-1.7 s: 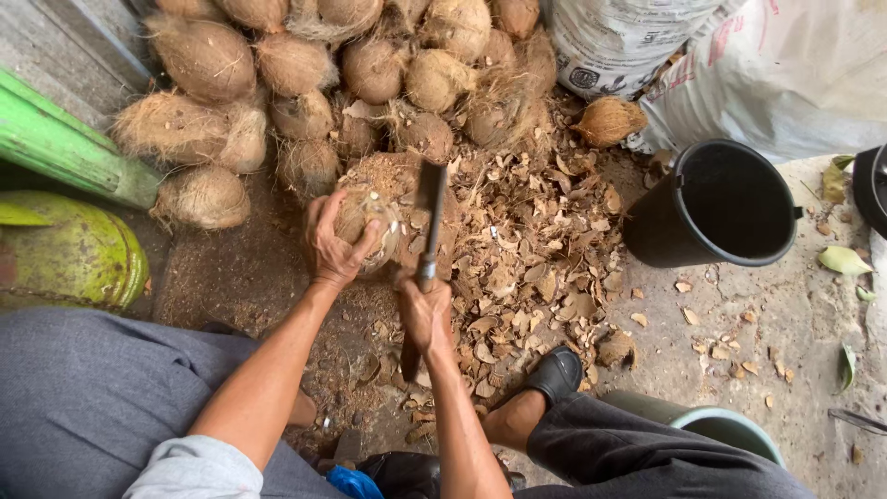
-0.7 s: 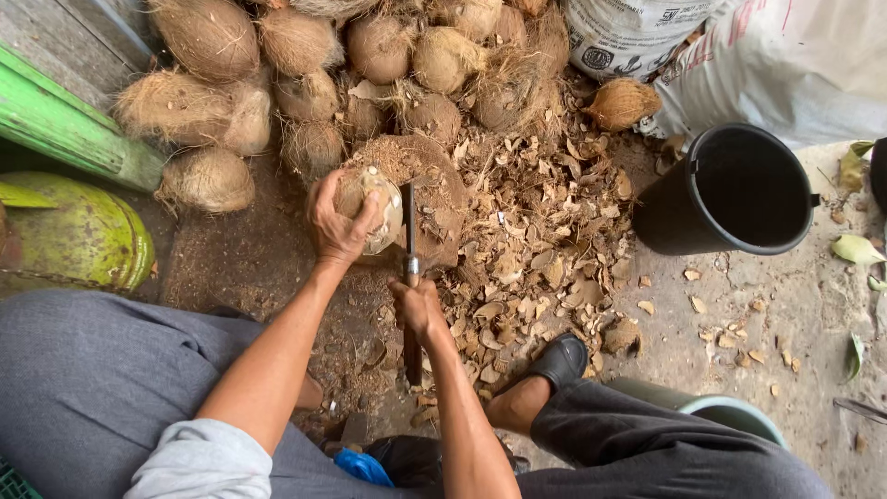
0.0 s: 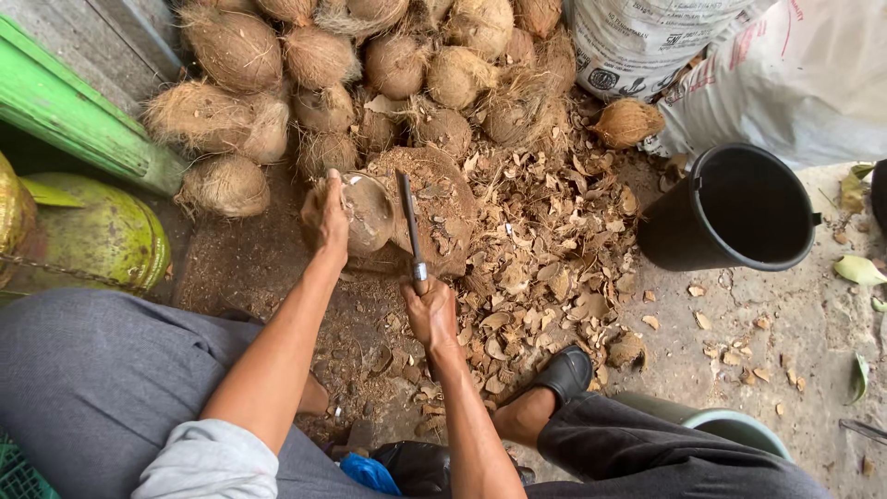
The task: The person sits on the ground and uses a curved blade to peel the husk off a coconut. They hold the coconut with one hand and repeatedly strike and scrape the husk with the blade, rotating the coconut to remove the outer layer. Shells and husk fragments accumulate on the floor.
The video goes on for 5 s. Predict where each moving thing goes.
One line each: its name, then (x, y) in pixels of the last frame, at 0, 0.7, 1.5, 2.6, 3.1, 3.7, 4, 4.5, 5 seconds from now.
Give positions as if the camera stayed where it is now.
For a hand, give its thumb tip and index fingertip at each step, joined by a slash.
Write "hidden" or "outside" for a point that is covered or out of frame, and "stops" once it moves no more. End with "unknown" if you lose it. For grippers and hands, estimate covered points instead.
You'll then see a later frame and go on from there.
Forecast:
partly shelled coconut: (356, 213) (362, 208) (373, 218) (380, 216) (381, 215) (378, 209) (377, 216) (370, 217) (379, 213)
machete with wooden handle: (420, 270) (425, 271) (439, 269) (441, 264) (457, 250) (424, 257) (443, 252) (439, 251) (430, 261)
left hand: (331, 171)/(327, 191) (342, 172)/(323, 183) (400, 233)/(364, 171) (394, 175)/(369, 174) (388, 176)/(368, 175) (382, 175)/(369, 182) (382, 177)/(364, 178) stops
right hand: (405, 282)/(408, 300) (419, 285)/(417, 299) (419, 283)/(424, 301) (419, 271)/(422, 296) (429, 257)/(433, 281) (412, 261)/(411, 282) (421, 255)/(421, 279) (421, 263)/(420, 278) (416, 284)/(415, 297)

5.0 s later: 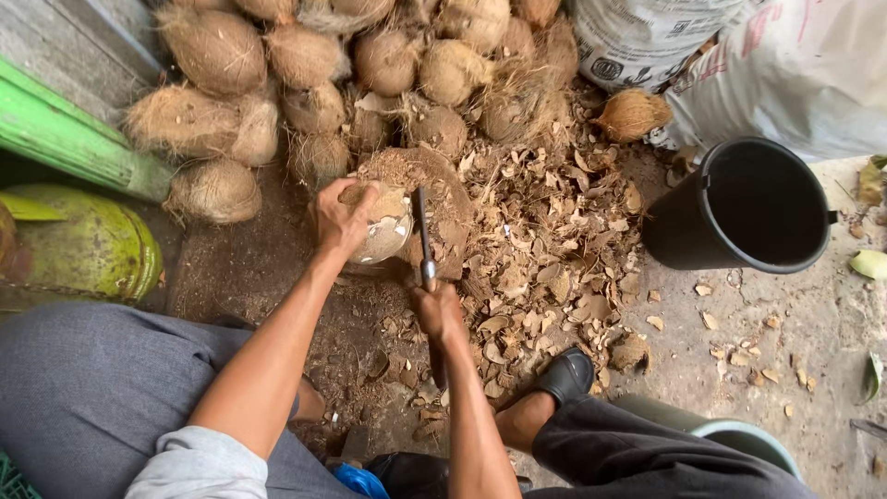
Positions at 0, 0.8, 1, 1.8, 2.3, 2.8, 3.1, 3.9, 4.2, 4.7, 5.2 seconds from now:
partly shelled coconut: (376, 223) (373, 221) (377, 223) (377, 225) (348, 221) (370, 234) (372, 237) (379, 237) stops
machete with wooden handle: (428, 270) (434, 257) (445, 267) (426, 276) (409, 281) (431, 286) (428, 284) (442, 281) (441, 275) (438, 286) (430, 289)
left hand: (374, 193)/(358, 191) (382, 188)/(360, 189) (380, 188)/(363, 189) (380, 188)/(363, 191) (314, 184)/(333, 195) (375, 212)/(345, 194) (369, 208)/(350, 193) (376, 208)/(362, 194) stops
right hand: (415, 294)/(414, 307) (414, 270)/(419, 293) (419, 273)/(421, 293) (406, 290)/(404, 299) (394, 304)/(396, 315) (410, 300)/(405, 309) (409, 291)/(413, 311) (418, 282)/(418, 307) (418, 281)/(421, 306) (419, 296)/(420, 310) (418, 306)/(414, 320)

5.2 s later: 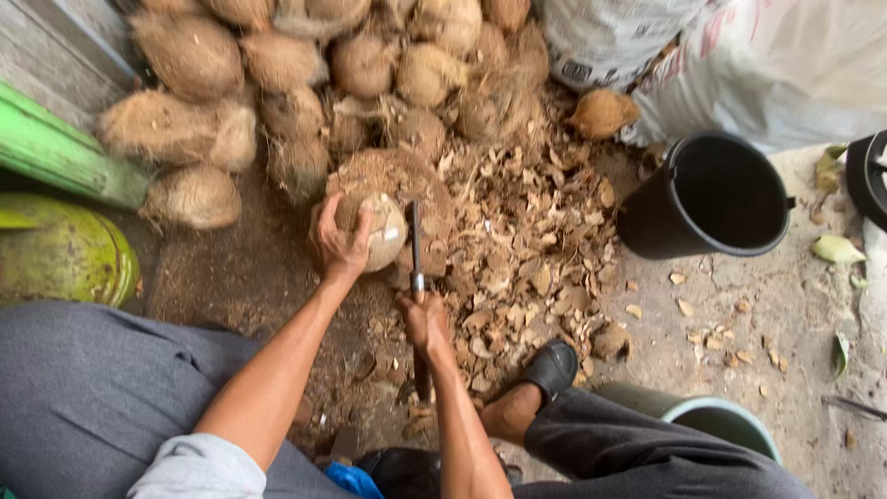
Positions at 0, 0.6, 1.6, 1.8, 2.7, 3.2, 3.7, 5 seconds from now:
partly shelled coconut: (369, 230) (373, 233) (369, 238) (367, 235) (359, 233) (354, 231) (359, 236) (348, 228)
machete with wooden handle: (417, 284) (421, 283) (450, 267) (420, 282) (418, 280) (414, 286) (433, 271) (404, 281)
left hand: (365, 208)/(343, 195) (368, 208)/(344, 197) (367, 218)/(347, 201) (369, 219)/(349, 202) (344, 205)/(336, 199) (350, 190)/(342, 194) (357, 191)/(340, 196) (322, 178)/(325, 218)
right hand: (406, 302)/(403, 315) (410, 300)/(409, 312) (422, 283)/(422, 296) (404, 291)/(404, 303) (404, 302)/(403, 314) (398, 296)/(400, 315) (412, 280)/(407, 294) (390, 292)/(398, 312)

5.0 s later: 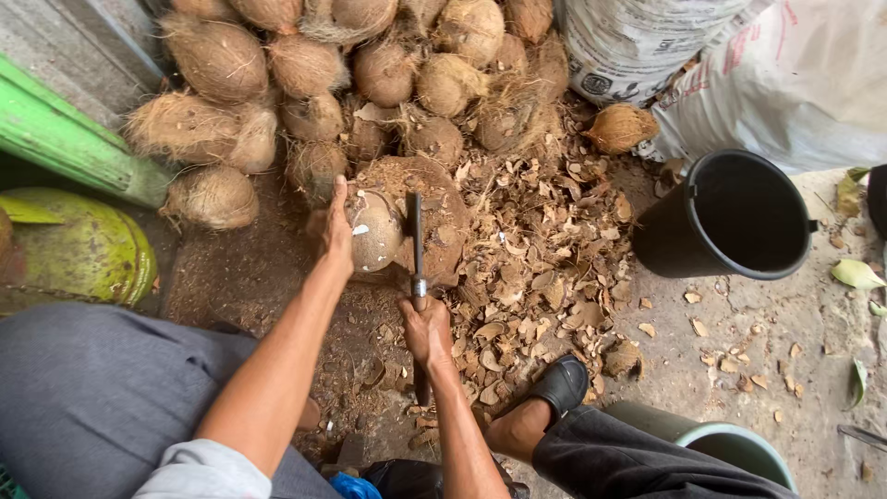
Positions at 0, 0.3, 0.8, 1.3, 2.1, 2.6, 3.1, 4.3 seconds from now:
partly shelled coconut: (364, 231) (377, 240) (379, 248) (378, 238) (380, 242) (382, 239) (380, 242) (367, 241)
machete with wooden handle: (419, 287) (448, 279) (465, 285) (431, 286) (432, 290) (452, 274) (432, 298) (441, 276)
left hand: (341, 181)/(342, 220) (372, 188)/(369, 214) (381, 207)/(375, 219) (378, 206)/(371, 211) (382, 206)/(376, 219) (372, 199)/(373, 211) (379, 201)/(372, 198) (363, 200)/(364, 209)
right hand: (404, 297)/(411, 318) (424, 288)/(425, 310) (434, 287)/(431, 305) (418, 300)/(421, 317) (419, 289)/(418, 313) (427, 290)/(427, 302) (415, 298)/(418, 318) (419, 289)/(422, 308)

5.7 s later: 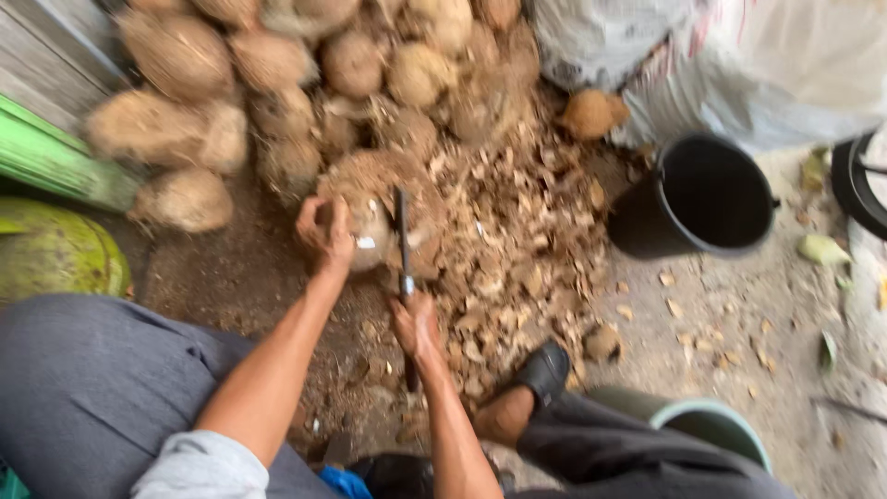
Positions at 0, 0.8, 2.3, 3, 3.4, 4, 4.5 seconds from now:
partly shelled coconut: (355, 231) (356, 228) (328, 205) (361, 218) (360, 220) (361, 229) (350, 217)
machete with wooden handle: (407, 284) (425, 270) (394, 283) (414, 274) (414, 280) (415, 284) (409, 286)
left hand: (341, 198)/(333, 209) (351, 198)/(341, 195) (326, 182)/(294, 186) (363, 186)/(321, 189) (364, 179)/(338, 183) (368, 196)/(343, 189) (362, 187)/(319, 183)
right hand: (393, 301)/(395, 312) (402, 278)/(403, 295) (375, 309)/(381, 318) (398, 285)/(405, 302) (401, 285)/(402, 300) (399, 294)/(401, 305) (391, 302)/(397, 313)

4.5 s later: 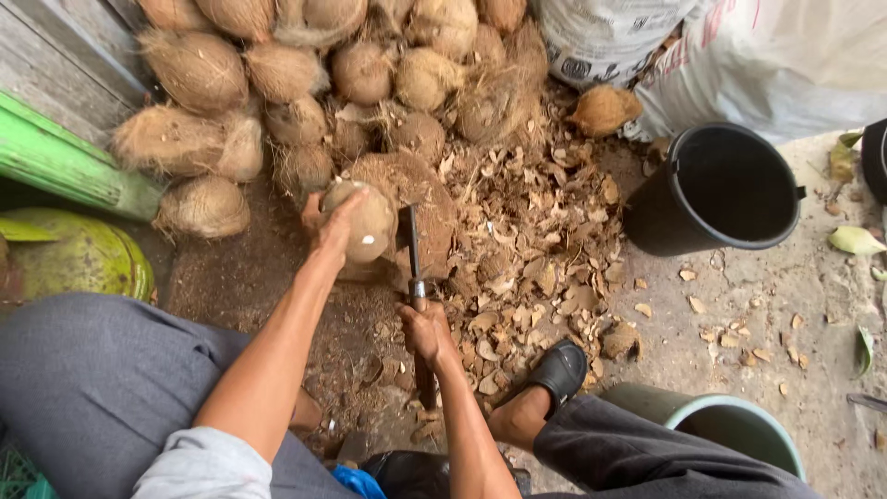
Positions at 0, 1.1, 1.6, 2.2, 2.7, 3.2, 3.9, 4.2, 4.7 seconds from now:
machete with wooden handle: (417, 290) (425, 266) (423, 277) (421, 275) (422, 276) (417, 280) (413, 275) stops
left hand: (368, 192)/(327, 189) (370, 208)/(328, 200) (365, 211)/(326, 197) (377, 190)/(344, 183) (380, 196)/(354, 183) (371, 202)/(354, 190) (360, 193)/(347, 184) stops
right hand: (400, 306)/(406, 317) (409, 282)/(407, 294) (404, 294)/(407, 307) (406, 280)/(405, 298) (404, 284)/(406, 300) (398, 295)/(404, 310) (399, 284)/(400, 302) (395, 276)/(395, 297) (389, 282)/(392, 303)

